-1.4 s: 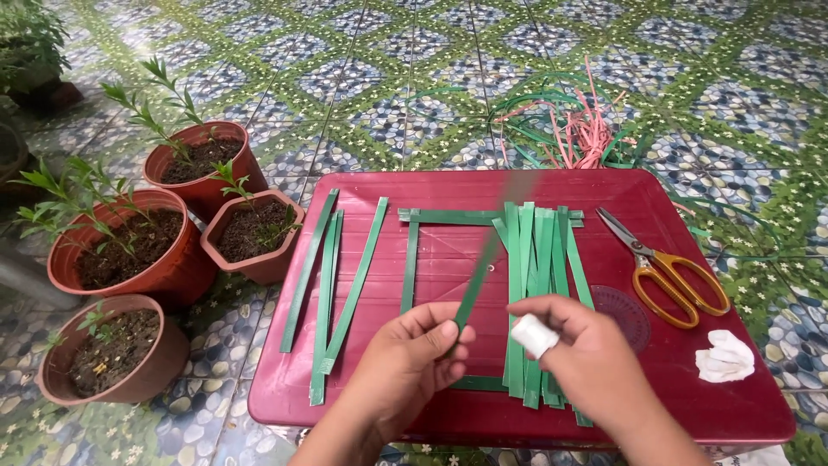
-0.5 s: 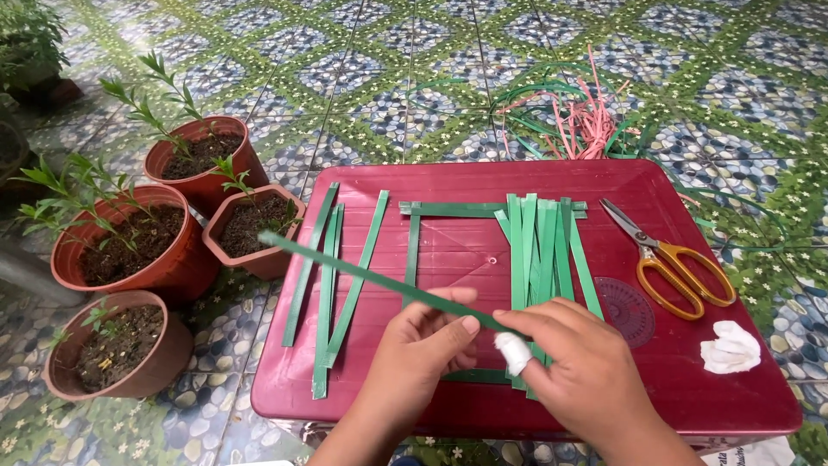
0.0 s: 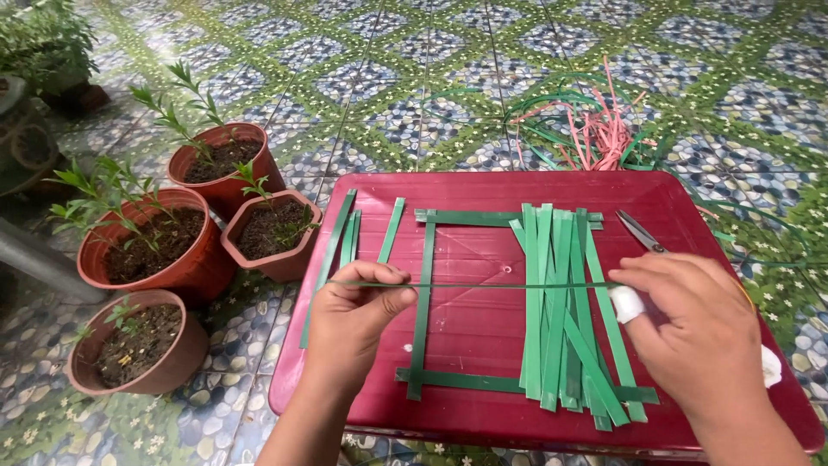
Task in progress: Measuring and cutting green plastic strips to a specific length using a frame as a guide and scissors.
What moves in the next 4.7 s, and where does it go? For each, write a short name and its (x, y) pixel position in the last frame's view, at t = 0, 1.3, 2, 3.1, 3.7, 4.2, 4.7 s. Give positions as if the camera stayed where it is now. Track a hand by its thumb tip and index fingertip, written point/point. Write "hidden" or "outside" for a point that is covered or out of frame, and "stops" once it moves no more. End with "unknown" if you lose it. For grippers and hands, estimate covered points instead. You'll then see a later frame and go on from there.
dark green plastic strip: (479, 286) (658, 344) (639, 341) (619, 347) (587, 344) (576, 342) (565, 346)
left hand: (414, 295)/(395, 283) (508, 351)/(510, 335) (503, 347)/(503, 337) (503, 353)/(505, 348) (510, 358)/(504, 338) (499, 350)/(492, 336) (494, 343)/(495, 342)
right hand: (633, 294)/(614, 274) (551, 351)/(539, 344) (543, 356)/(524, 331) (532, 341)/(527, 336) (531, 349)/(519, 338) (537, 343)/(518, 331) (515, 350)/(510, 334)

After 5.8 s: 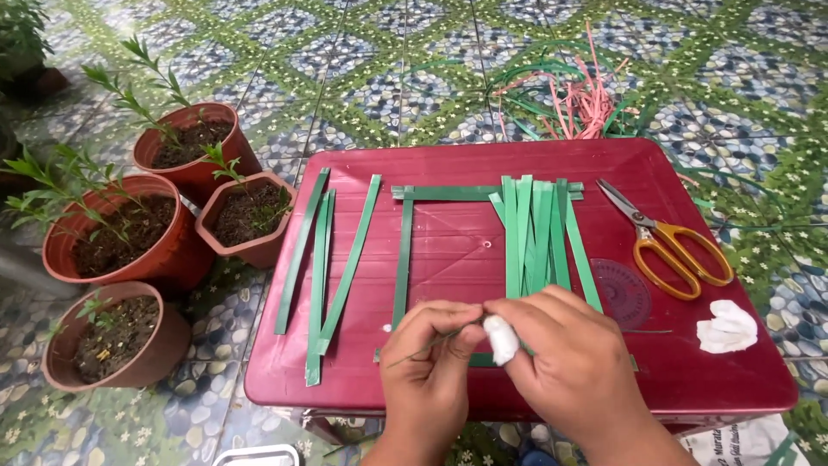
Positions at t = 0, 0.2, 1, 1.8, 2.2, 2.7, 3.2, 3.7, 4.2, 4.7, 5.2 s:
dark green plastic strip: (524, 324) (519, 320) (501, 318) (489, 316) (484, 323) (474, 317) (462, 317) (464, 324) (448, 317) (426, 314) (422, 323)
left hand: (477, 326)/(479, 320) (464, 321)/(474, 319) (468, 315)/(479, 313) (456, 310)/(460, 312) (478, 324)/(480, 327) (478, 318)/(482, 315) (462, 313)/(468, 318) (471, 317)/(476, 321) (472, 318)/(480, 314) (450, 310)/(461, 312) (457, 318)/(469, 323)
right hand: (502, 322)/(490, 309) (496, 329)/(489, 313) (495, 323)/(492, 314) (498, 324)/(489, 311) (497, 325)/(489, 318) (490, 325)/(495, 317) (489, 328)/(484, 316) (501, 320)/(492, 309) (505, 324)/(492, 317) (491, 327)/(486, 313) (486, 334)/(481, 320)

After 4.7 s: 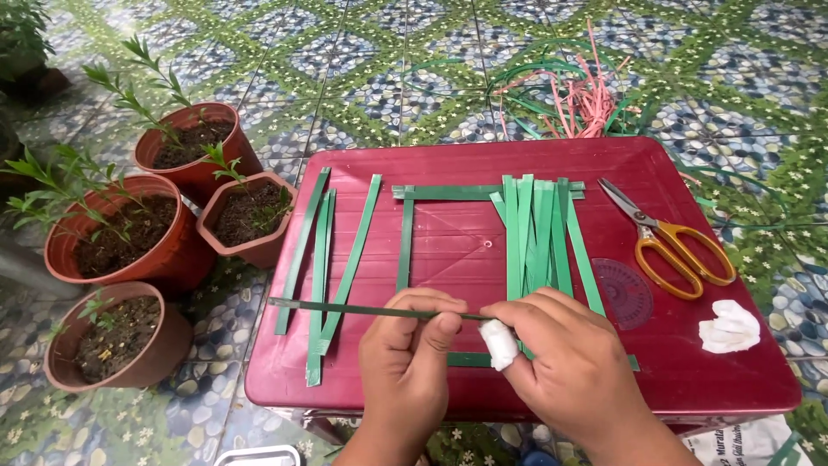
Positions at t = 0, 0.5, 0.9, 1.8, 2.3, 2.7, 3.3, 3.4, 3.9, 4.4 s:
dark green plastic strip: (427, 315) (423, 323) (415, 305) (405, 307) (383, 305) (370, 320) (369, 333) (390, 326) (370, 286) (349, 298)
left hand: (451, 310)/(461, 312) (457, 318)/(469, 324) (454, 306)/(467, 308) (465, 312)/(475, 318) (448, 306)/(461, 311) (457, 317)/(474, 326) (461, 317)/(474, 329) (461, 314)/(474, 324) (460, 314)/(473, 326) (467, 315)/(469, 309)
right hand: (492, 327)/(487, 313) (487, 334)/(482, 320) (491, 325)/(488, 315) (500, 331)/(488, 323) (493, 332)/(488, 318) (482, 328)/(479, 320) (492, 324)/(493, 321) (490, 322)/(495, 317) (485, 329)/(487, 332) (493, 325)/(487, 317)

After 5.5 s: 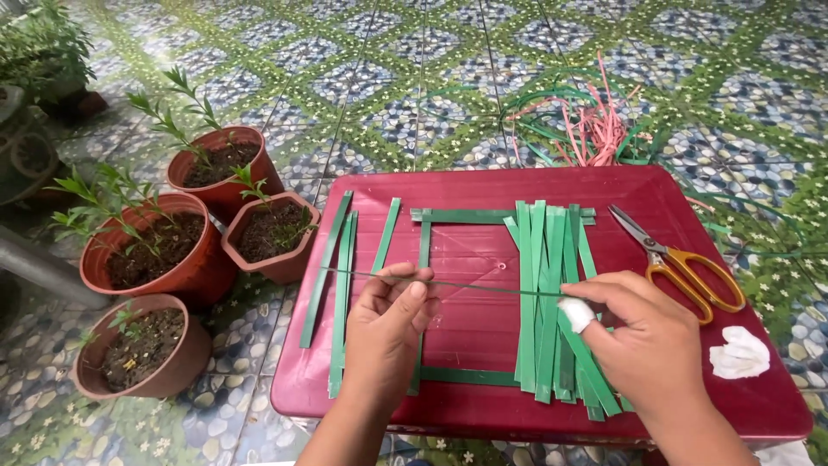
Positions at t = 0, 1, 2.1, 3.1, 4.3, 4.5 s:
dark green plastic strip: (459, 285) (459, 291) (370, 376) (386, 313) (432, 293) (438, 291)
left hand: (419, 287)/(408, 271) (437, 297)/(431, 281) (496, 341)/(494, 332) (493, 339)/(492, 328) (445, 299)/(431, 285) (436, 294)/(425, 280)
right hand: (570, 304)/(564, 292) (562, 313)/(559, 288) (506, 345)/(501, 345) (509, 347)/(498, 349) (567, 308)/(558, 292) (572, 307)/(563, 290)

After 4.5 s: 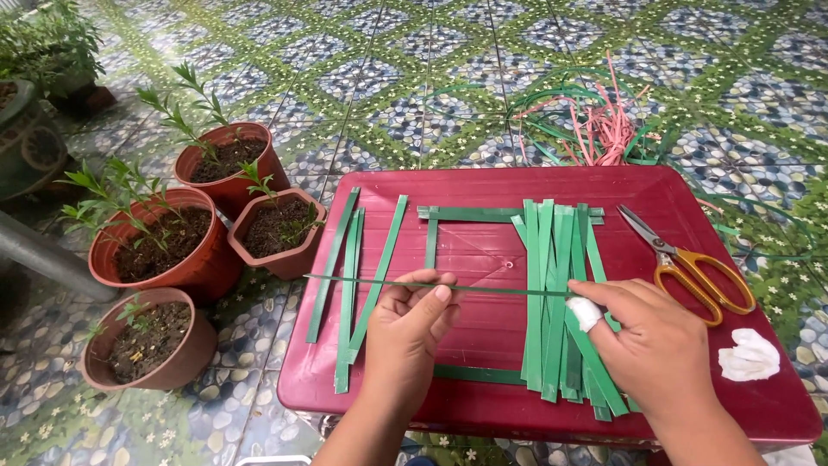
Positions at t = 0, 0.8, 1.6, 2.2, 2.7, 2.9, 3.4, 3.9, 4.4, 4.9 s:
dark green plastic strip: (446, 287) (498, 275) (503, 277) (579, 299) (380, 341) (363, 323) (353, 312) (343, 317) (330, 320) (329, 322)
yellow-handled scissors: (679, 260) (679, 260) (679, 260) (679, 260) (679, 260) (679, 260) (674, 257) (692, 228) (529, 328) (503, 349)
left hand: (444, 290)/(433, 276) (406, 271)/(408, 264) (382, 268)/(409, 255) (405, 283)/(423, 283) (491, 321)/(495, 310) (465, 302)/(475, 301) (444, 291)/(472, 295) (468, 310)/(455, 293) (456, 296)/(456, 286) (454, 294)/(458, 290)
right hand: (580, 305)/(572, 288) (631, 285)/(617, 269) (631, 288)/(625, 262) (703, 305)/(719, 268) (508, 332)/(506, 308) (661, 255)/(680, 235) (686, 276)/(697, 272) (694, 236)/(672, 234) (507, 369)/(502, 360) (484, 385)/(471, 352)

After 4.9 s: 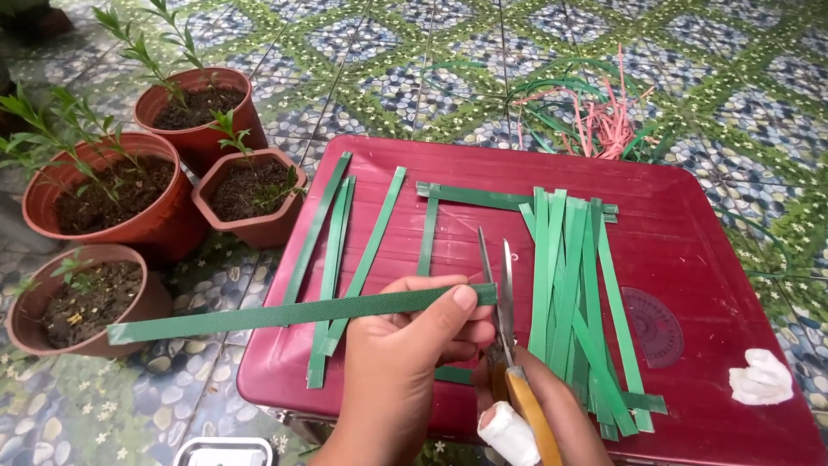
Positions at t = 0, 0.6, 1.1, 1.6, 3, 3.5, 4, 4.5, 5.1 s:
dark green plastic strip: (308, 312) (301, 318) (289, 314) (304, 324) (283, 339) (281, 345) (278, 355) (276, 359) (280, 351)
yellow-handled scissors: (508, 356) (507, 357) (504, 356) (522, 351) (503, 363) (502, 361) (500, 362) (497, 367) (496, 372)
left hand: (468, 291)/(469, 285) (471, 294)/(468, 287) (469, 294)/(464, 287) (480, 301)/(476, 294) (471, 298)/(461, 292) (474, 299)/(464, 293) (470, 300)/(461, 293) (462, 295)/(458, 293) (456, 291)/(449, 290)
right hand: (486, 398)/(467, 354) (479, 389)/(479, 399) (484, 406)/(488, 400) (498, 372)/(487, 374) (476, 416)/(470, 361) (480, 417)/(468, 348) (489, 421)/(496, 346) (477, 405)/(466, 398) (474, 405)/(482, 424)

